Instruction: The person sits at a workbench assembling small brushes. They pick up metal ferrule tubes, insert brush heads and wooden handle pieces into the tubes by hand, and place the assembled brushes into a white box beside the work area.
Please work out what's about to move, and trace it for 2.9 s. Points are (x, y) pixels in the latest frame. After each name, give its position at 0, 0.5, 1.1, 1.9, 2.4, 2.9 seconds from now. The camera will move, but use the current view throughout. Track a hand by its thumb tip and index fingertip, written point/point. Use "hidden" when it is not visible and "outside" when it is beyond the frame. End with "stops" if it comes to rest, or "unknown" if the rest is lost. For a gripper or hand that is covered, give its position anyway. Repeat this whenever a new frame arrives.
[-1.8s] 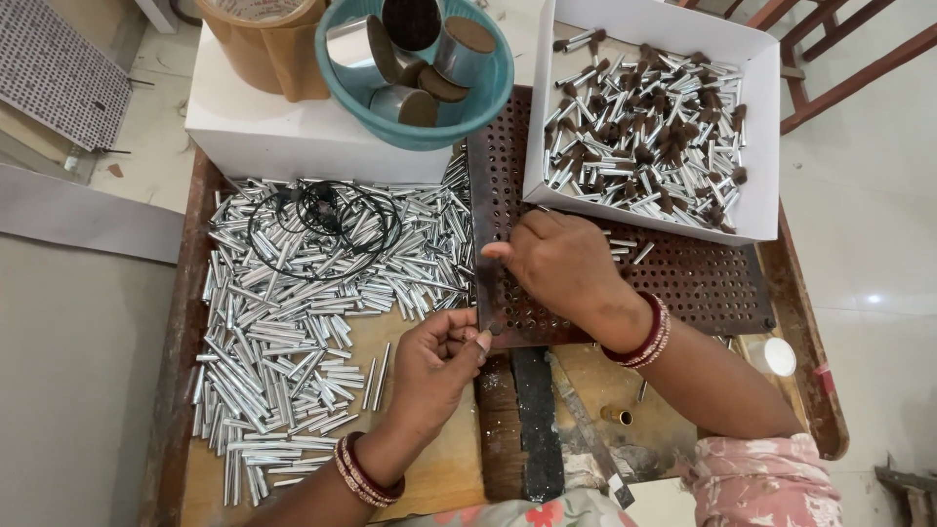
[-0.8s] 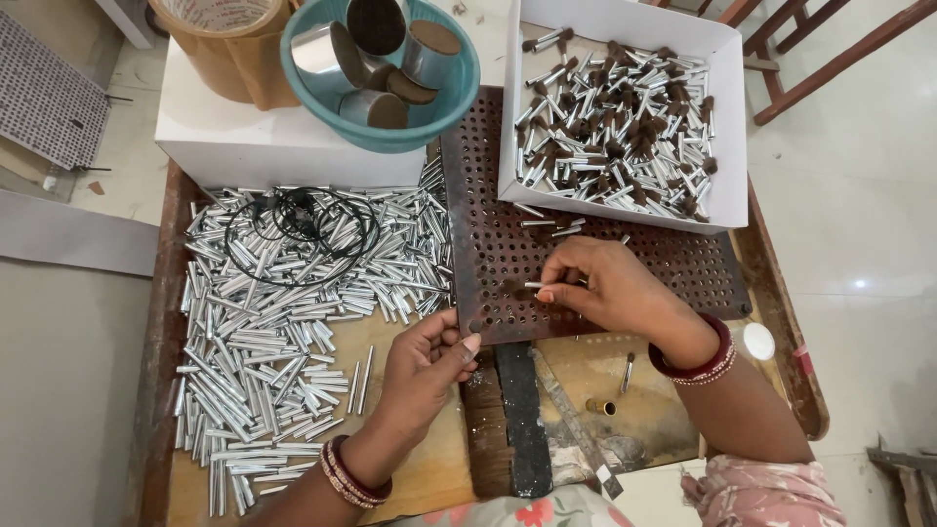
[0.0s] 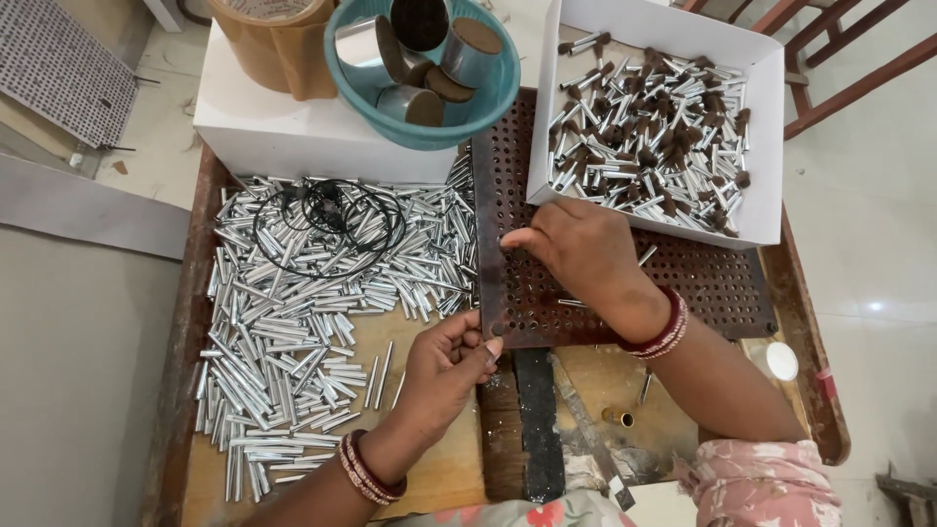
small brush with silver ferrule: hidden (594, 278) (527, 229) hidden hidden hidden
small brush with silver ferrule: (584, 296) (584, 296) (584, 296) (582, 297) (559, 225) (515, 218)
right hand: (508, 242)/(543, 235) (611, 279)/(614, 270) (543, 228)/(548, 216) (596, 283)/(596, 273) (581, 249)/(579, 240) (538, 217)/(535, 207)

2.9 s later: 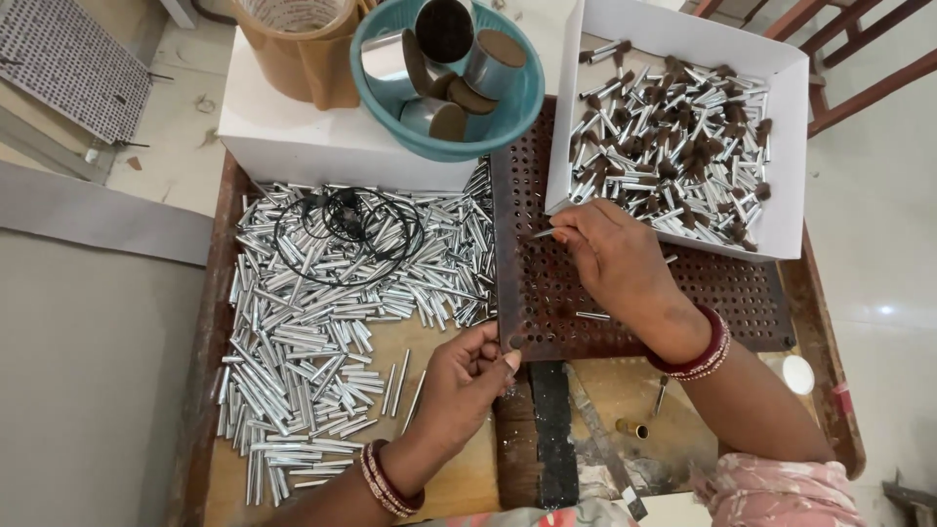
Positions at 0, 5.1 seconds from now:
left hand: (516, 357)/(524, 337) outside
right hand: (562, 232)/(559, 221) (631, 294)/(637, 283)

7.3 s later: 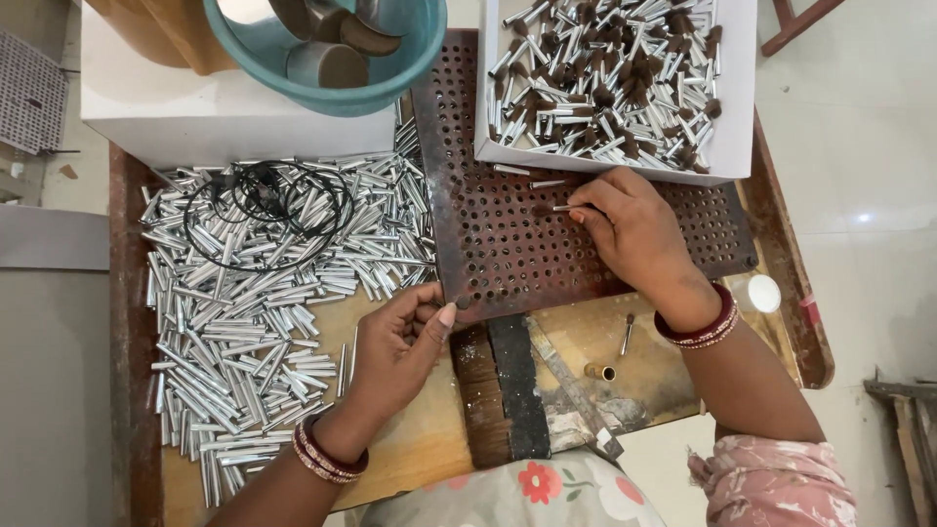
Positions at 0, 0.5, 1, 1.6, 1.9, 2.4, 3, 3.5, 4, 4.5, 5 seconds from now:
white cardboard box of brushes: (616, 76) (616, 76) (616, 76) (616, 76) (616, 76) (616, 76) (616, 76) (616, 76) (616, 76) (616, 76) (630, 48)
handful of small brushes: hidden hidden hidden hidden hidden hidden hidden hidden hidden (627, 54) outside
small brush with silver ferrule: (559, 208) (553, 286) hidden hidden hidden hidden hidden hidden hidden hidden hidden
small brush with silver ferrule: (545, 184) (545, 184) (545, 184) (562, 194) (574, 280) hidden hidden hidden hidden hidden hidden
left hand: (451, 312)/(457, 295) (452, 314)/(455, 294) (451, 317)/(458, 300) (449, 316)/(453, 296) (449, 314)/(452, 296) (451, 317)/(454, 296) (450, 317)/(454, 299) (450, 308)/(455, 287) (446, 301)/(450, 280) (412, 238)/(411, 218) (531, 150)/(498, 139)
right hand: (576, 211)/(579, 200) (574, 292)/(580, 274) (509, 301)/(554, 286) (575, 222)/(559, 182) (593, 290)/(592, 273) (552, 288)/(577, 279) (579, 295)/(584, 277) (526, 279)/(556, 265) (579, 148)/(619, 1) (598, 111)/(610, 49) (697, 29)/outside

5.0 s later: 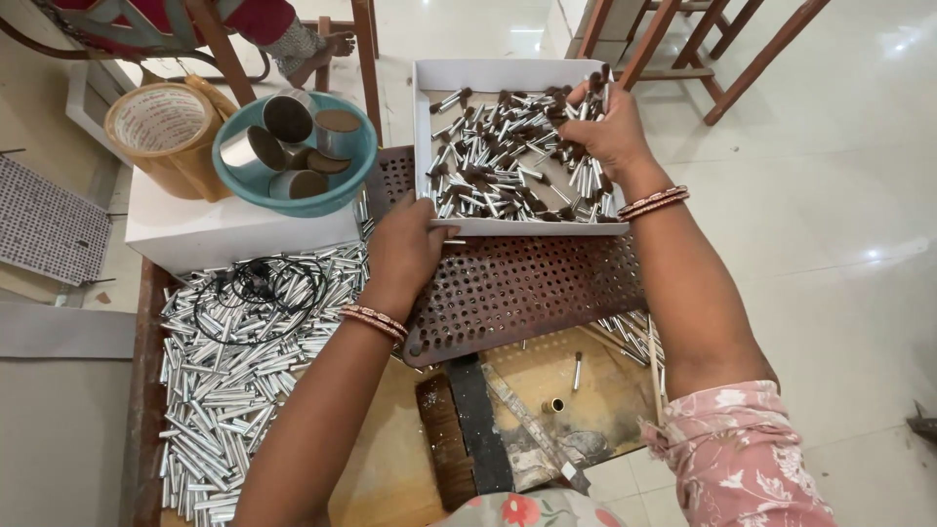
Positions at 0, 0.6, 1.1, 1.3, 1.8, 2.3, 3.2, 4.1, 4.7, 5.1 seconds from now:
white cardboard box of brushes: (518, 149) (471, 132) (493, 130) (493, 131) (489, 138) stops
handful of small brushes: (591, 100) (570, 164) (517, 247) (531, 242) stops
small brush with silver ferrule: hidden hidden hidden hidden (515, 272) (489, 315) (497, 324) hidden hidden hidden
small brush with silver ferrule: hidden hidden hidden hidden hidden hidden hidden hidden (481, 257) (498, 308)
left hand: (454, 228)/(430, 224) (445, 214)/(421, 220) (432, 219)/(417, 215) (435, 218)/(419, 214) (435, 224)/(422, 217) stops
right hand: (561, 129)/(572, 101) (552, 184)/(551, 158) (537, 264)/(498, 233) (546, 259)/(526, 213) (520, 277)/(525, 254) (506, 313)/(497, 304) (512, 334)/(517, 317) (485, 327)/(512, 305) (501, 273)/(479, 261) (519, 309)/(514, 295)

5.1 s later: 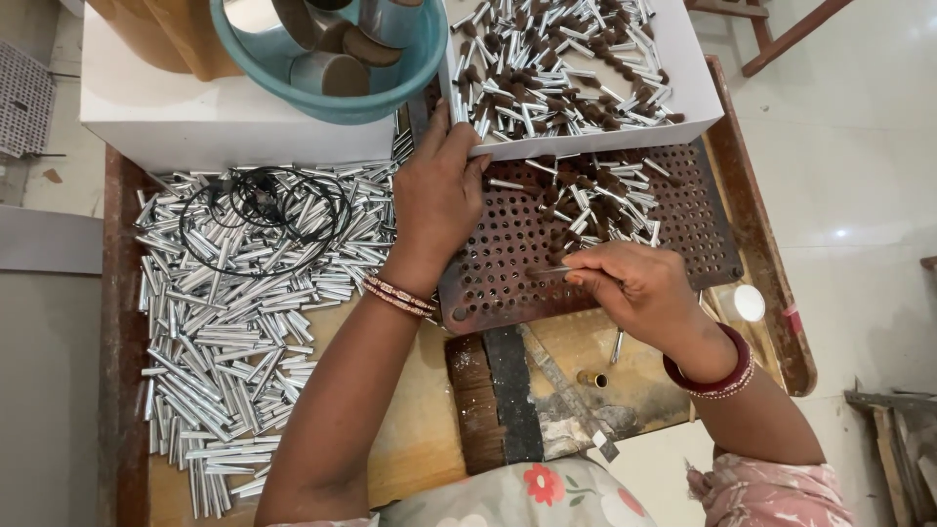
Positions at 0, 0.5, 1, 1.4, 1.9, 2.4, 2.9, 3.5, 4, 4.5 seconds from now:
small brush with silver ferrule: (512, 186) (512, 186) (533, 216) (536, 272) hidden hidden hidden hidden hidden hidden
small brush with silver ferrule: hidden hidden hidden hidden hidden (578, 252) (567, 255) (517, 278) hidden hidden
small brush with silver ferrule: hidden hidden hidden hidden hidden hidden hidden hidden (594, 246) (557, 243)
right hand: (574, 277)/(572, 260) (510, 261)/(545, 249) (542, 224)/(532, 205) (558, 275)/(560, 260) (514, 270)/(540, 252) (598, 262)/(599, 255) (582, 268)/(574, 252) (527, 274)/(548, 262) (596, 253)/(599, 238) (571, 252)/(580, 245)

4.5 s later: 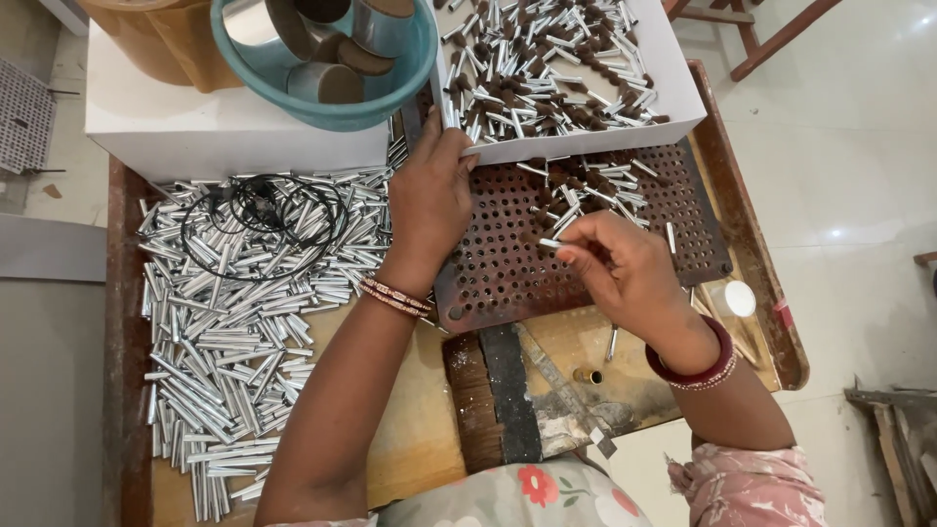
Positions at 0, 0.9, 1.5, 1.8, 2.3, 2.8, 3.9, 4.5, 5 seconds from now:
small brush with silver ferrule: hidden hidden (572, 232) (545, 244) (539, 254) hidden hidden hidden hidden
right hand: (561, 250)/(569, 243) (517, 261)/(534, 246) (587, 235)/(581, 218) (562, 247)/(569, 235) (563, 255)/(546, 242) (523, 265)/(550, 255) (564, 254)/(564, 244) (519, 250)/(548, 243) (576, 236)/(579, 227)

